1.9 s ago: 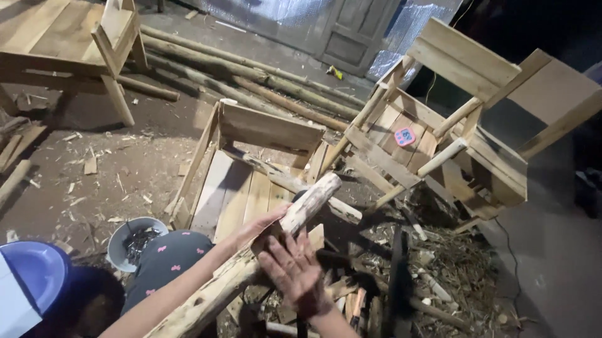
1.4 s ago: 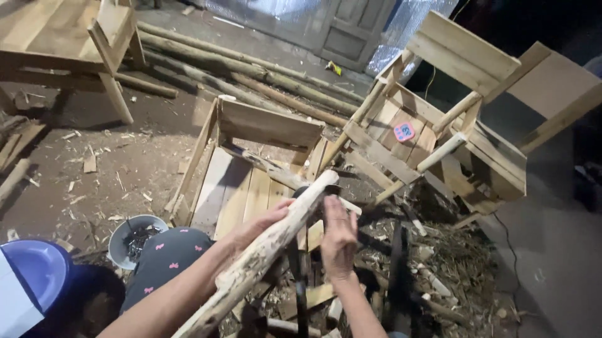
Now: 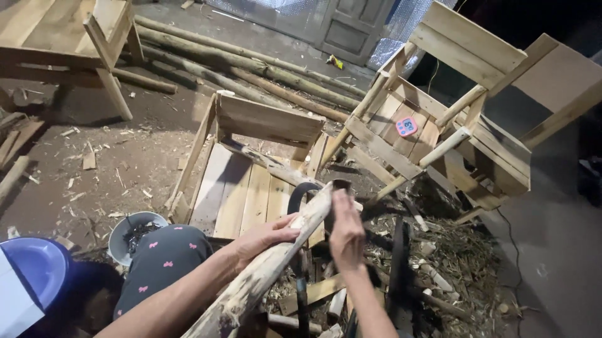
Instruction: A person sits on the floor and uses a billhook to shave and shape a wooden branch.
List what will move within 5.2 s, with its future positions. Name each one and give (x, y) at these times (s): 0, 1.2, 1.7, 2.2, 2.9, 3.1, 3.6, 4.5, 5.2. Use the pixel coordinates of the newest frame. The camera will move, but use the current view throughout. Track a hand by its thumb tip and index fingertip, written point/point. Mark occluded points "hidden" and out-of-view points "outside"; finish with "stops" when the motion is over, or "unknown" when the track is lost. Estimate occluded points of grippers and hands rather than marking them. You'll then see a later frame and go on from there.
peeled wooden branch: (265, 266) (269, 267) (258, 272) (228, 233) (215, 229) (226, 240) (227, 251) (250, 254) (261, 256)
billhook with curved dark blade: (300, 268) (300, 268) (300, 268) (300, 268) (293, 237) (302, 240) (382, 212) (281, 267) (284, 254)
piece of brown sandpaper: (340, 188) (336, 189) (332, 187) (306, 195) (268, 207) stops
left hand: (298, 233)/(300, 216) (302, 242)/(301, 210) (291, 229)/(303, 209) (254, 179)/(271, 189) (243, 180)/(259, 175) (257, 183)/(281, 190) (276, 198)/(294, 195) (286, 187)/(303, 197) (286, 194)/(301, 203)
right hand: (336, 215)/(330, 194) (338, 212)/(327, 194) (333, 212)/(322, 194) (315, 221)/(312, 208) (289, 245)/(305, 247) (298, 257)/(306, 256) (383, 230)/(385, 232) (304, 276)/(310, 282) (308, 267)/(311, 271)

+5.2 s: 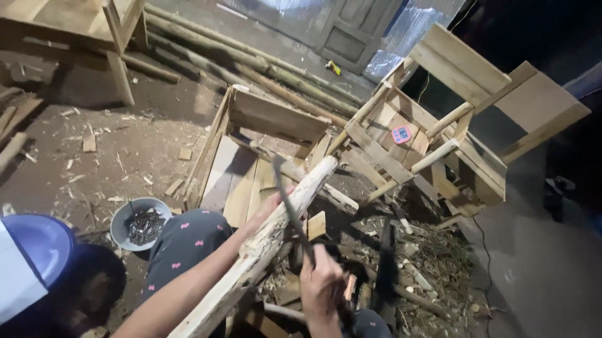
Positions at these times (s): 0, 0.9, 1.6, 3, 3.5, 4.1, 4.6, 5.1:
peeled wooden branch: (262, 244) (262, 248) (259, 247) (258, 258) (253, 256) (243, 264) (246, 265) (249, 270)
billhook with curved dark blade: (301, 233) (323, 223) (323, 224) (357, 221) (375, 233) (352, 236) (332, 247) (353, 235)
left hand: (288, 188)/(301, 197) (292, 214)/(306, 223) (284, 212)/(294, 232) (285, 224)/(293, 247) (278, 231)/(297, 232) (279, 233)/(298, 238) (284, 232)/(298, 242) (279, 245)/(295, 235)
right hand: (309, 254)/(311, 258) (325, 240)/(325, 244) (326, 242)/(324, 243) (350, 237)/(350, 238) (368, 249)/(367, 253) (347, 253)/(348, 261) (337, 267)/(335, 266) (344, 250)/(346, 255)

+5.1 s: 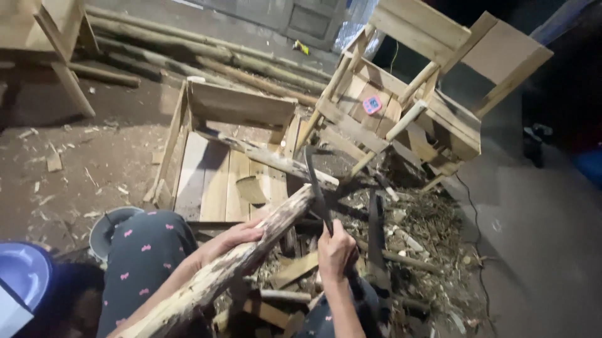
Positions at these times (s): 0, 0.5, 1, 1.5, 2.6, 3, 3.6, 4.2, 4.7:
peeled wooden branch: (229, 264) (221, 262) (221, 263) (228, 261) (216, 263) (218, 264) (217, 264) (217, 268) (217, 270)
billhook with curved dark blade: (325, 211) (328, 210) (300, 227) (327, 211) (285, 230) (298, 224) (295, 225) (330, 214) (313, 225)
left hand: (255, 234)/(272, 222) (248, 230)/(272, 229) (255, 228)/(270, 232) (253, 230)/(270, 238) (247, 217)/(267, 229) (249, 221)/(273, 226) (250, 221)/(271, 232) (247, 229)/(271, 237) (244, 247)/(270, 237)
right hand: (325, 228)/(327, 233) (330, 223)/(333, 233) (314, 242)/(310, 248) (327, 226)/(330, 233) (305, 247)/(301, 249) (314, 240)/(307, 243) (313, 243)/(310, 244) (333, 233)/(333, 241) (322, 243)/(319, 251)

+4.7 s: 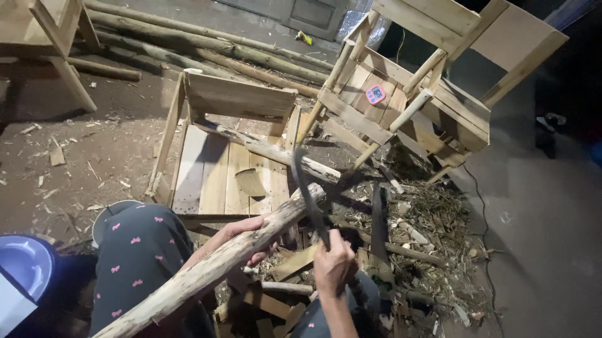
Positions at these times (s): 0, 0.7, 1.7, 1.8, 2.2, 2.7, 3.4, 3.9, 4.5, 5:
peeled wooden branch: (218, 264) (221, 269) (212, 262) (214, 259) (216, 260) (222, 252) (228, 262) (233, 260) (220, 261) (211, 257)
billhook with curved dark blade: (317, 218) (325, 208) (304, 218) (297, 216) (302, 211) (286, 218) (310, 204) (335, 202) (328, 212) (331, 210)
left hand: (245, 241)/(272, 230) (208, 273)/(257, 229) (250, 217)/(273, 225) (249, 215)/(271, 228) (249, 215)/(271, 223) (250, 214)/(274, 221) (252, 219)/(273, 234) (250, 228)/(278, 232) (246, 220)/(264, 236) (250, 198)/(278, 206)
right hand: (326, 236)/(324, 244) (327, 228)/(330, 232) (315, 242)/(315, 242) (313, 242)/(314, 241) (311, 227)/(310, 232) (307, 236)/(306, 234) (316, 228)/(317, 228) (339, 218)/(340, 222) (332, 225)/(335, 231) (335, 224)/(335, 229)

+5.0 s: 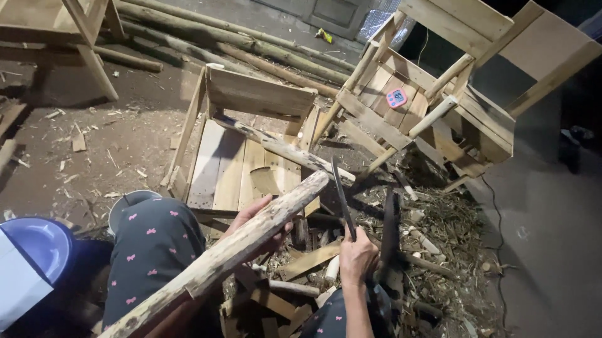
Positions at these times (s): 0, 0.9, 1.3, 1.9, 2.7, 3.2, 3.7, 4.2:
peeled wooden branch: (226, 253) (228, 258) (223, 251) (214, 255) (212, 250) (227, 250) (246, 245) (262, 239)
billhook with curved dark blade: (346, 214) (325, 219) (346, 209) (349, 211) (343, 215) (342, 219) (327, 220) (309, 222)
left hand: (267, 197)/(295, 207) (278, 209)/(300, 211) (276, 200)/(295, 214) (263, 195)/(289, 204) (268, 203)/(285, 198) (265, 187)/(280, 194) (268, 196)/(281, 202) (279, 196)/(297, 213)
right hand: (349, 228)/(348, 234) (335, 240)/(333, 245) (350, 223)/(348, 230) (349, 228)/(350, 238) (346, 232)/(348, 241) (345, 233)/(348, 243) (333, 239)/(340, 243) (322, 245)/(323, 249)

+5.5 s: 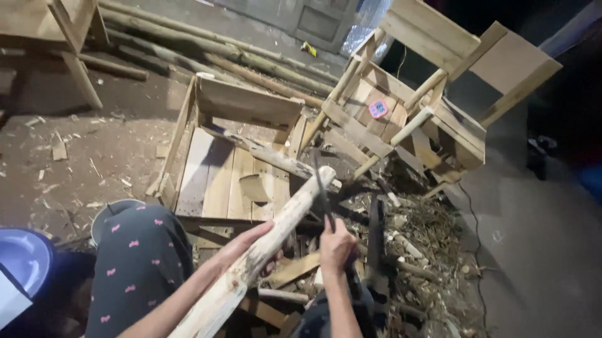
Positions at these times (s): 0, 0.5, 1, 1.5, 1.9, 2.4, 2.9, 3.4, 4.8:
peeled wooden branch: (258, 255) (244, 252) (245, 255) (246, 254) (238, 257) (243, 257) (251, 256) (250, 255) (225, 259)
billhook with curved dark blade: (327, 207) (319, 217) (300, 225) (304, 222) (272, 252) (267, 257) (279, 243) (285, 232) (297, 232)
left hand: (272, 218)/(285, 238) (264, 214)/(285, 222) (265, 210)/(284, 220) (265, 209)/(282, 219) (260, 199)/(278, 216) (260, 201)/(278, 213) (264, 205)/(278, 217) (269, 213)/(285, 220) (261, 222)/(280, 235)
right hand: (327, 222)/(328, 230) (323, 231)/(327, 240) (310, 245)/(311, 252) (312, 243)/(313, 251) (295, 270)/(292, 278) (291, 281)/(290, 285) (293, 265)/(292, 272) (296, 254)/(295, 264) (307, 255)/(309, 261)

